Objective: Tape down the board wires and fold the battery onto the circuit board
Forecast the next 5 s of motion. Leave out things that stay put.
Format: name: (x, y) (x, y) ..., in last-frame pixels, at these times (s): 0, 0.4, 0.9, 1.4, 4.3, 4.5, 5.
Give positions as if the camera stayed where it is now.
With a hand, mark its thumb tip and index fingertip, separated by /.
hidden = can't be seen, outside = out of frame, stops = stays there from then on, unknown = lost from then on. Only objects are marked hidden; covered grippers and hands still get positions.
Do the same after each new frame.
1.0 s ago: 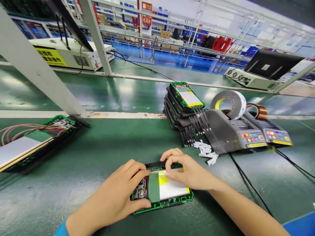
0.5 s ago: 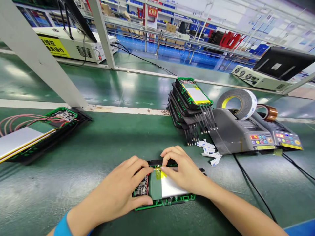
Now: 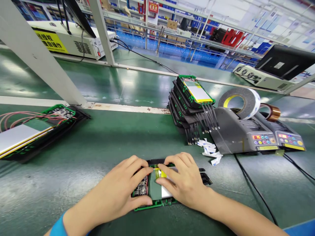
green power bank assembly with battery: (159, 186) (160, 185) (161, 184) (161, 184) (157, 111) stops
green power bank assembly with battery and pink wires: (37, 133) (37, 133) (37, 133) (37, 133) (30, 140) (45, 149) (165, 188)
left hand: (152, 201)/(153, 174) (151, 199)/(153, 173) (155, 202)/(161, 167) (154, 197)/(158, 169) (16, 126)/(18, 134) (38, 140)/(42, 139) unknown
right hand: (159, 177)/(159, 167) (159, 177)/(160, 169) (161, 176)/(164, 168) (162, 176)/(165, 169) (180, 167)/(176, 165) (180, 166)/(176, 166) (178, 167)/(167, 155)

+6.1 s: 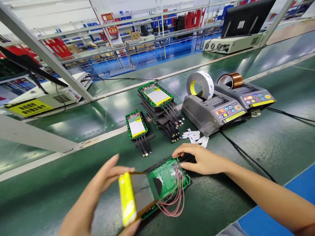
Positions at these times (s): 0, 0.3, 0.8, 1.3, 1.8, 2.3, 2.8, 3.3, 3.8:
green power bank assembly with battery and pink wires: (165, 182) (161, 187) (159, 189) (161, 188) (160, 188) (160, 190) (161, 189) (160, 190) (160, 184)
right hand: (181, 165)/(174, 158) (182, 174)/(173, 166) (181, 175)/(172, 168) (182, 175)/(174, 169) (182, 175)/(173, 168) (186, 177)/(177, 164) (182, 179)/(182, 183) (177, 175)/(175, 177) (181, 179)/(176, 182)

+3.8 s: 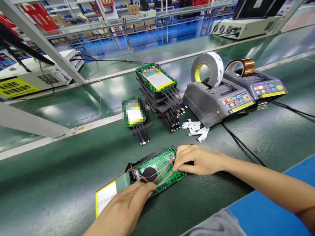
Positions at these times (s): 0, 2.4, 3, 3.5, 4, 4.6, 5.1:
strip of white tape with blue print: hidden hidden (237, 116) (212, 146) (168, 182) (166, 179) (161, 171)
right hand: (179, 169)/(174, 172) (243, 93)/(244, 94) (246, 103)/(242, 109) (220, 145)/(220, 145) (165, 185)/(165, 176) (160, 176)/(160, 175) (160, 176)/(150, 147)

